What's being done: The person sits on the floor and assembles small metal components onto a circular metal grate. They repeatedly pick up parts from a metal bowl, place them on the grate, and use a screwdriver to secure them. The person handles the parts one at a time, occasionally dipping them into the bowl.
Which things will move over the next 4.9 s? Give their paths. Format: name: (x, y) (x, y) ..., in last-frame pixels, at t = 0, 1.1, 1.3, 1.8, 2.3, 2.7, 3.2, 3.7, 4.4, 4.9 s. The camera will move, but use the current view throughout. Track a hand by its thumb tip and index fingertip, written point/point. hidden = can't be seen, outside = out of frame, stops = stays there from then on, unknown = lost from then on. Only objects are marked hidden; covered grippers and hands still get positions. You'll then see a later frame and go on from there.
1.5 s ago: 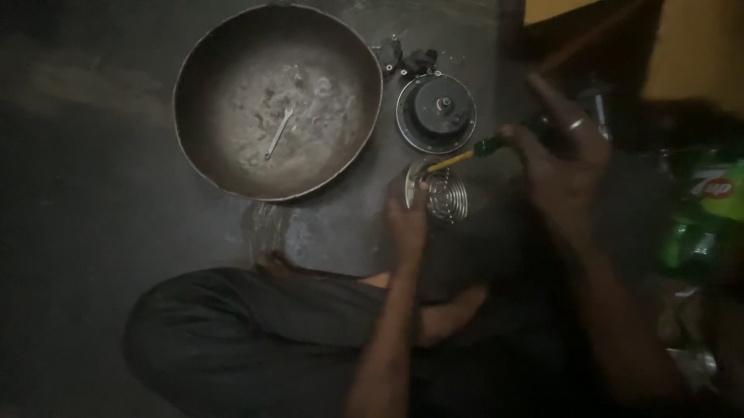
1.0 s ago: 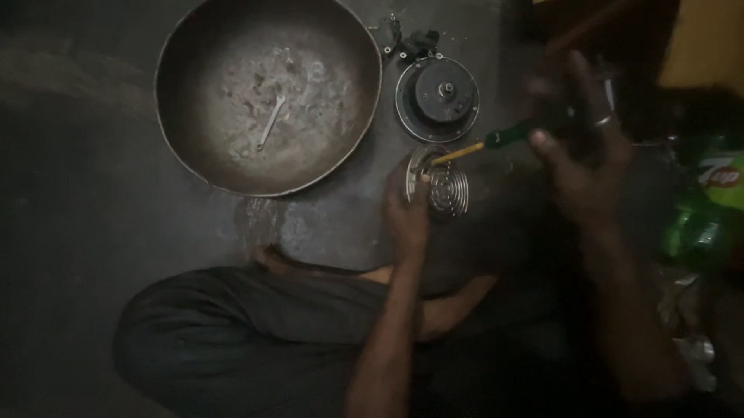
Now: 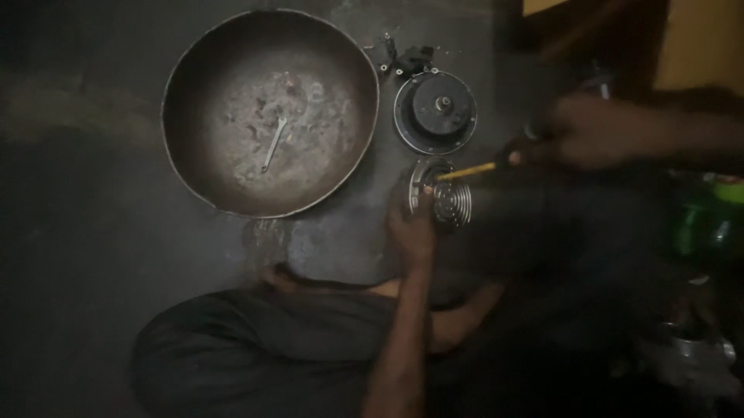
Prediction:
green and yellow screwdriver: (502, 163) (512, 172) (511, 169) (514, 166) (511, 168) (512, 167) (507, 173) (510, 186) (497, 192) (497, 190)
small silver wrench: (274, 144) hidden hidden (379, 176) (385, 180) (383, 181) (376, 184) (382, 182) (377, 182) (375, 180)
left hand: (426, 187)/(408, 173) (273, 134)/(269, 125) (326, 127)/(312, 110) (385, 168)/(380, 170) (392, 176)/(384, 165) (379, 172)/(376, 180) (387, 179)/(393, 184) (391, 181)/(396, 186) (381, 178)/(390, 184) (375, 176)/(390, 182)
right hand: (550, 158)/(521, 144) (537, 173)/(543, 159) (535, 169)/(538, 155) (535, 169)/(534, 158) (531, 171)/(531, 157) (534, 170)/(531, 159) (552, 180)/(530, 161) (527, 188)/(524, 182) (528, 210)/(510, 189) (527, 202)/(509, 165)

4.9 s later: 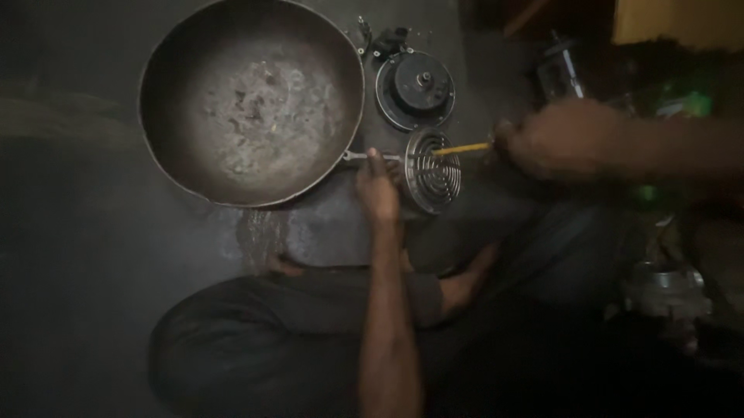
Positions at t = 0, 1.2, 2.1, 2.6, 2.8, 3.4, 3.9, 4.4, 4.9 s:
green and yellow screwdriver: (494, 145) (484, 131) (447, 66) stops
small silver wrench: (372, 157) (356, 213) (227, 118) (229, 108) (228, 111) (220, 92) (241, 87) (237, 82) (293, 118)
left hand: (372, 152)/(386, 158) (361, 207)/(373, 205) (232, 118)/(221, 115) (232, 118)/(225, 114) (238, 119)/(219, 116) (218, 99)/(219, 87) (232, 91)/(235, 86) (235, 84)/(233, 80) (325, 73)/(313, 62)
right hand: (525, 150)/(503, 119) (492, 135)/(496, 135) (298, 71)/(297, 56) (236, 108)/(230, 101) (237, 109)/(233, 101) (352, 101)/(347, 90) (449, 145)/(444, 135) (432, 155)/(416, 140) (414, 151)/(406, 141)

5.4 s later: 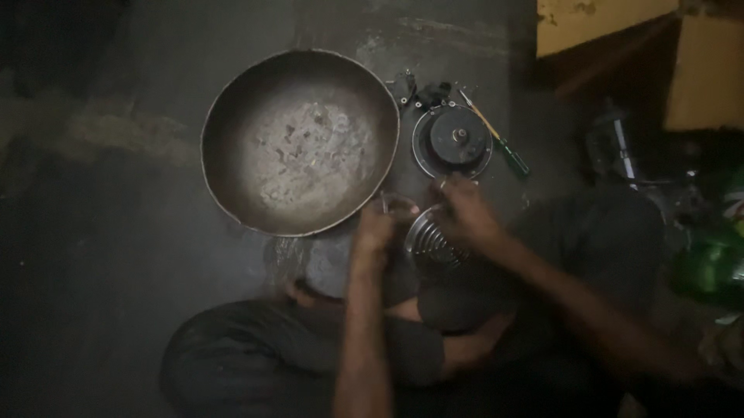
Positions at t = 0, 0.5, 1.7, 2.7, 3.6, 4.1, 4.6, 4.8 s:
round metal grate: (439, 237) (439, 240) (443, 243) (449, 246) (453, 245) stops
small silver wrench: (385, 209) (389, 212) (394, 213) (403, 213) hidden hidden hidden hidden
left hand: (414, 211)/(412, 205) (414, 209)/(413, 204) (416, 216)/(419, 209) (428, 222)/(431, 212) (429, 226)/(431, 215) (434, 222)/(432, 214) stops
right hand: (431, 212)/(431, 190) (429, 215)/(429, 201) (435, 225)/(438, 208) (447, 227)/(451, 213) (451, 225)/(455, 211) stops

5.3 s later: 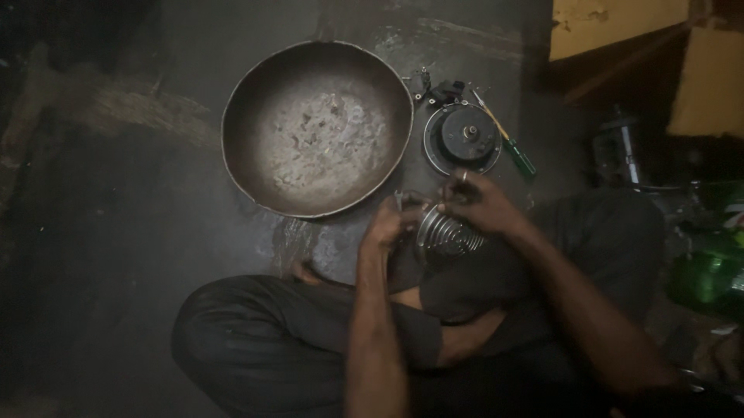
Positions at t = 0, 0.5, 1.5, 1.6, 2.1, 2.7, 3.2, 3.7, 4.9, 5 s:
round metal grate: (449, 233) (454, 233) (446, 211) (440, 221) (432, 238) stops
green and yellow screwdriver: (507, 137) (507, 137) (518, 146) (513, 148) (524, 163) (490, 195) (484, 198) (468, 199) (476, 199) (477, 199)
small silver wrench: (400, 208) (404, 204) (394, 211) (387, 216) (382, 233) (383, 229) stops
left hand: (425, 211)/(427, 203) (428, 198)/(428, 201) (422, 198)/(412, 194) (420, 206)/(409, 200) (415, 222)/(400, 217) stops
right hand: (443, 211)/(447, 195) (439, 195)/(444, 185) (523, 176)/(536, 152) (525, 178)/(533, 161) (574, 172)/(582, 159) (542, 190)/(537, 187) (536, 198)/(532, 188) (515, 207)/(500, 198) (527, 203)/(517, 195) (527, 202)/(518, 194)

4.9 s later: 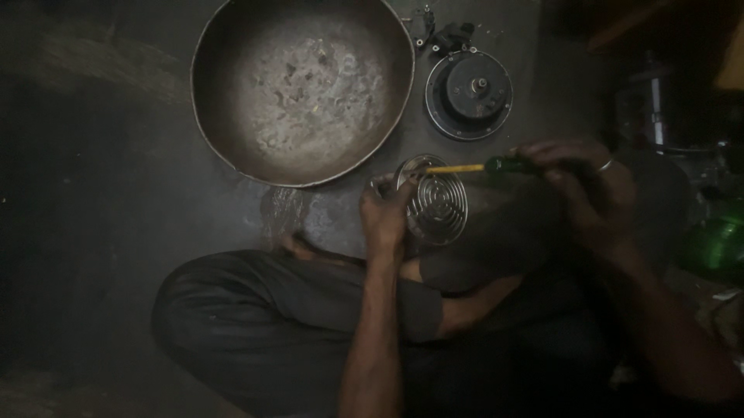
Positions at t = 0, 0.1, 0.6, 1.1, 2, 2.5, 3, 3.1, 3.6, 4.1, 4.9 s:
green and yellow screwdriver: (491, 166) (491, 165) (497, 159) (497, 161) (487, 126) (489, 126) (498, 114) (496, 116) (490, 134) (491, 136) (494, 173)
small silver wrench: (378, 192) (377, 190) (378, 189) (378, 191) (378, 190) (375, 189) (374, 179) (375, 178) (371, 177) (374, 176) hidden
left hand: (413, 179)/(398, 176) (414, 180)/(398, 176) (413, 180)/(400, 176) (413, 179)/(400, 175) (413, 180)/(398, 174) (404, 176)/(394, 175) (398, 171)/(401, 165) (399, 171)/(402, 164) (395, 169)/(399, 163) (395, 168)/(400, 161) (376, 60)/(379, 51)
right hand: (549, 169)/(539, 159) (550, 167)/(539, 158) (557, 161)/(552, 147) (556, 163)/(553, 149) (521, 104)/(542, 47) (527, 103)/(546, 56) (542, 84)/(547, 41) (539, 87)/(547, 41) (539, 126)/(567, 57) (543, 125)/(579, 55) (530, 162)/(551, 129)

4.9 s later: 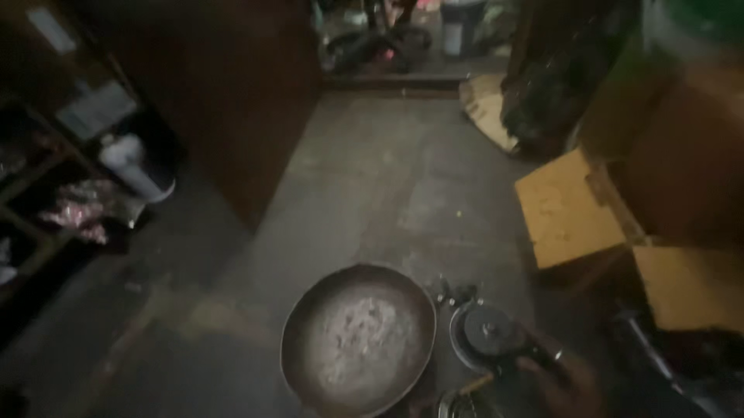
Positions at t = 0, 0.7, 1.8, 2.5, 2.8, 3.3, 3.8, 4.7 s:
round metal grate: (462, 406) hidden (463, 392) (460, 385) stops
green and yellow screwdriver: (498, 373) hidden (493, 329) (490, 322) (488, 325) stops
left hand: (398, 289)/(400, 283) (406, 312)/(409, 306) (425, 370)/(427, 362) (427, 361)/(427, 355) stops
right hand: (525, 363)/(531, 335) (516, 331)/(521, 310) (509, 310)/(511, 282) (511, 311)/(517, 269) (510, 315)/(516, 276) (509, 313)/(519, 272) (508, 314)/(516, 274) (505, 321)/(510, 279)

